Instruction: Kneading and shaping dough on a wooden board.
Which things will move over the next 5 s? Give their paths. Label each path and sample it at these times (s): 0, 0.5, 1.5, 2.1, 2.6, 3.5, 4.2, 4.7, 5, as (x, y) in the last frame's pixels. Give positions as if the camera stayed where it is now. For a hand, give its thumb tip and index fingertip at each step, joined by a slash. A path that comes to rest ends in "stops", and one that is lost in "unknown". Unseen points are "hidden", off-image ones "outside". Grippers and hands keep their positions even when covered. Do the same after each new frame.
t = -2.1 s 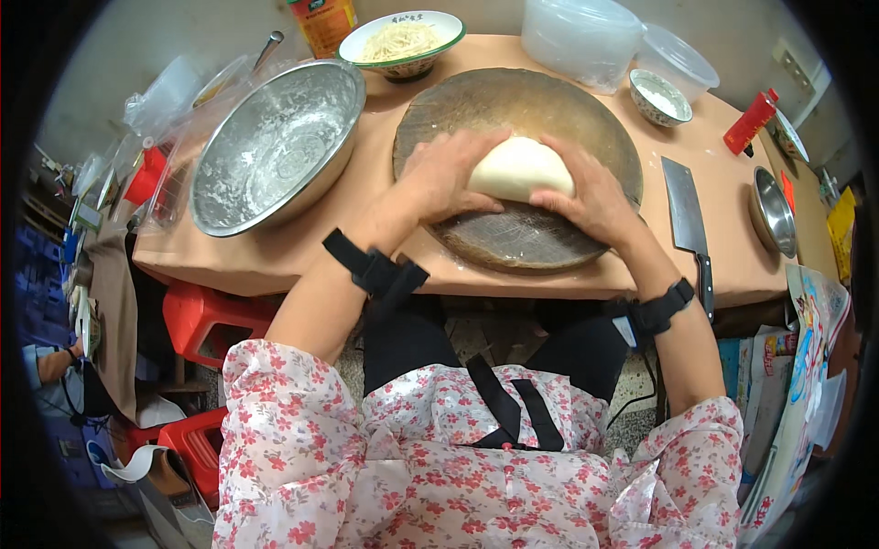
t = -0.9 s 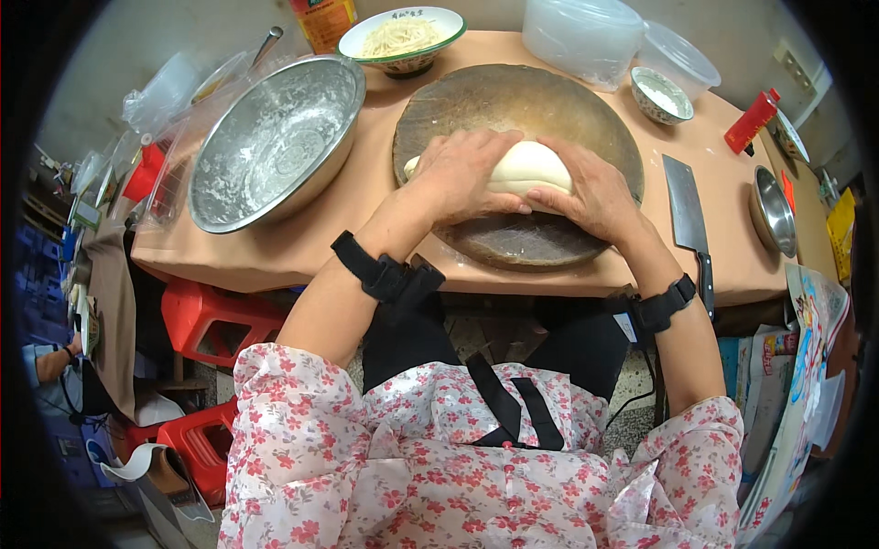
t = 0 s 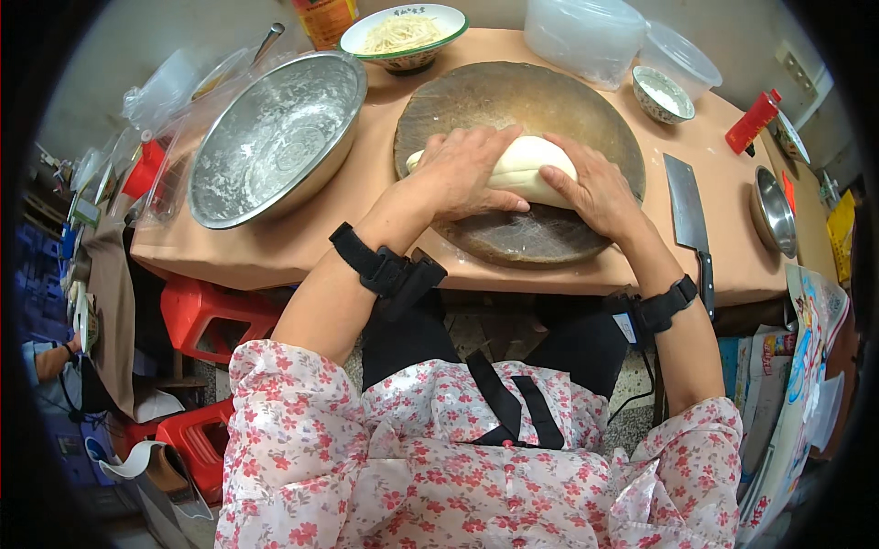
white dough log: (508, 169) (517, 225) (514, 185) (502, 180) (511, 190) (517, 166) (510, 159) (504, 195) (492, 192)
left hand: (515, 207)/(518, 128) (476, 250)/(513, 187) (496, 215)/(493, 151) (526, 192)/(520, 140) (476, 212)/(475, 160) (496, 204)/(482, 128) (504, 163)/(480, 135) (493, 241)/(487, 172) (494, 225)/(484, 164)
right hand: (540, 173)/(551, 136) (542, 270)/(553, 195) (538, 202)/(547, 155) (537, 180)/(535, 146) (572, 222)/(576, 178) (574, 174)/(572, 149) (534, 163)/(548, 134) (544, 257)/(553, 187) (520, 243)/(512, 176)

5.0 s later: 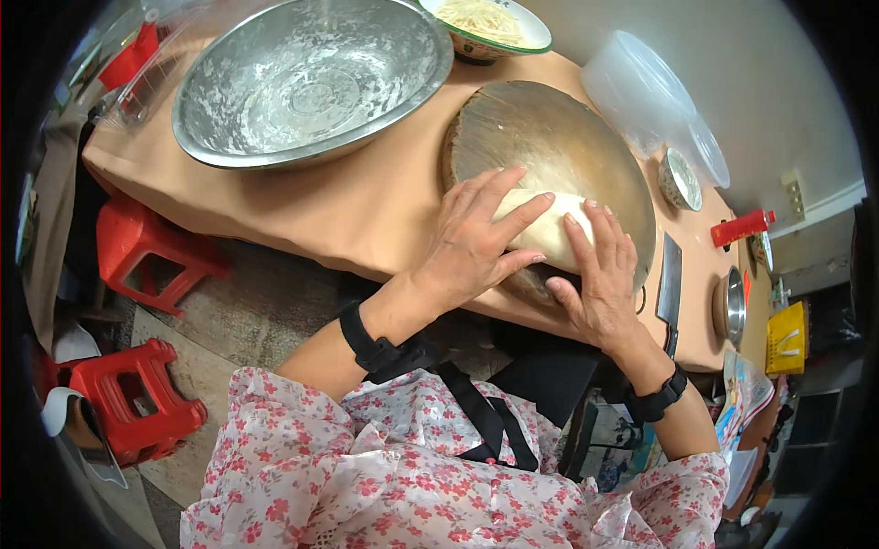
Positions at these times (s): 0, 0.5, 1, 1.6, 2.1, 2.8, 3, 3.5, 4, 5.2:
white dough log: (541, 226) (547, 184) (552, 243) (551, 177) (551, 241) (563, 187) (557, 209) (548, 249) (558, 211) (554, 230)
left hand: (530, 259)/(551, 200) (535, 229)/(539, 164) (538, 312)/(552, 248) (553, 192)/(547, 134) (523, 309)/(569, 245) (581, 189)/(561, 149) (561, 241)/(570, 181) (551, 305)/(590, 231) (563, 233)/(552, 163) (565, 268)/(577, 207)
right hand: (546, 282)/(565, 219) (577, 144)/(566, 149) (542, 340)/(575, 276) (571, 147)/(566, 146) (550, 329)/(578, 263) (592, 175)/(583, 161) (578, 236)/(591, 188) (569, 299)/(601, 245) (582, 234)/(594, 199) (582, 250)/(587, 211)

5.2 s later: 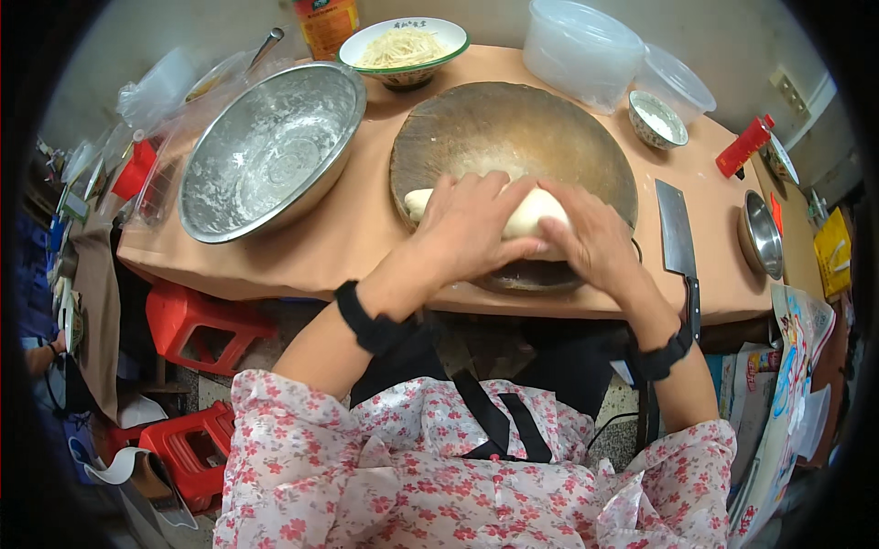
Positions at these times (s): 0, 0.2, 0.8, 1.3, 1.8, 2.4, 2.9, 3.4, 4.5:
white dough log: (510, 215) (503, 259) (513, 201) (511, 217) (509, 222) (512, 181) (509, 213) (506, 216) (499, 208)
left hand: (531, 250)/(527, 186) (506, 319)/(531, 255) (538, 221)/(523, 161) (473, 245)/(481, 185) (459, 221)/(460, 166) (497, 230)/(518, 148) (475, 243)/(498, 183) (477, 256)/(487, 190) (500, 235)/(499, 168)
right hand: (539, 227)/(543, 187) (529, 317)/(544, 254) (543, 190)/(545, 166) (556, 258)/(568, 198) (569, 227)/(581, 192) (524, 213)/(532, 147) (543, 252)/(542, 188) (539, 238)/(545, 187) (520, 216)/(521, 171)

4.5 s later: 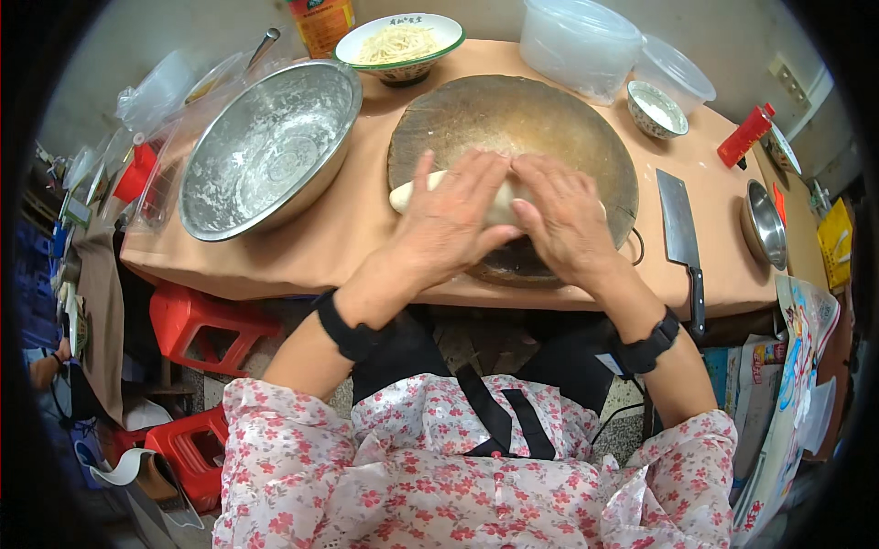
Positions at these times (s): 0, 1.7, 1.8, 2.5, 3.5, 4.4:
white dough log: (497, 199) (506, 236) (505, 235) (501, 185) (504, 181) (501, 197)
left hand: (499, 226)/(496, 159) (467, 256)/(477, 195) (466, 259)/(477, 197) (519, 210)/(513, 146) (519, 204)/(508, 142) (504, 243)/(505, 161)
right hand: (518, 206)/(518, 161) (539, 265)/(541, 200) (538, 266)/(541, 201) (515, 185)/(524, 148) (521, 172)/(524, 145) (520, 230)/(531, 160)

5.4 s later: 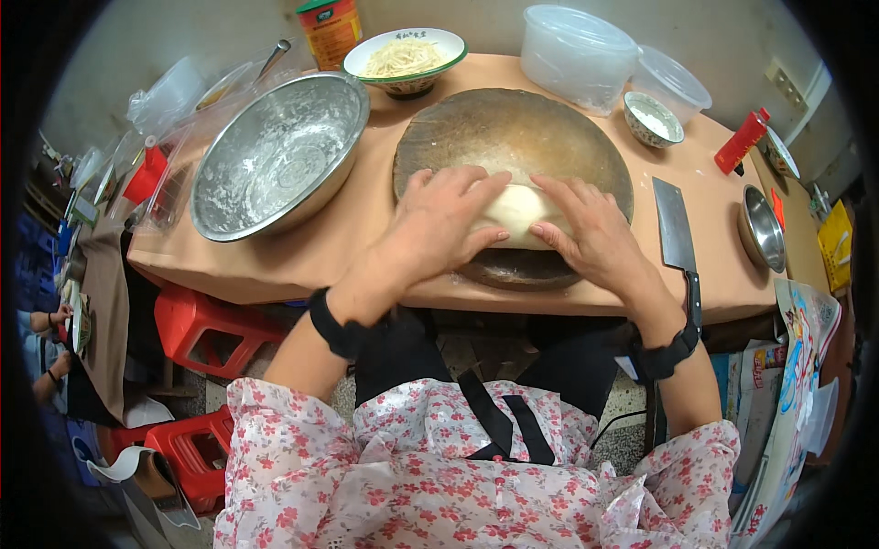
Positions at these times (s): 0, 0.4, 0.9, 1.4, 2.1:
white dough log: (505, 215) (497, 205) (505, 203) (501, 193) (504, 254)
left hand: (499, 249)/(505, 183) (518, 251)/(519, 171) (463, 244)/(455, 175) (498, 225)/(502, 157) (465, 286)/(480, 218)
right hand: (533, 239)/(539, 180) (523, 218)/(530, 172) (556, 225)/(567, 180) (509, 225)/(517, 160) (535, 296)/(542, 224)

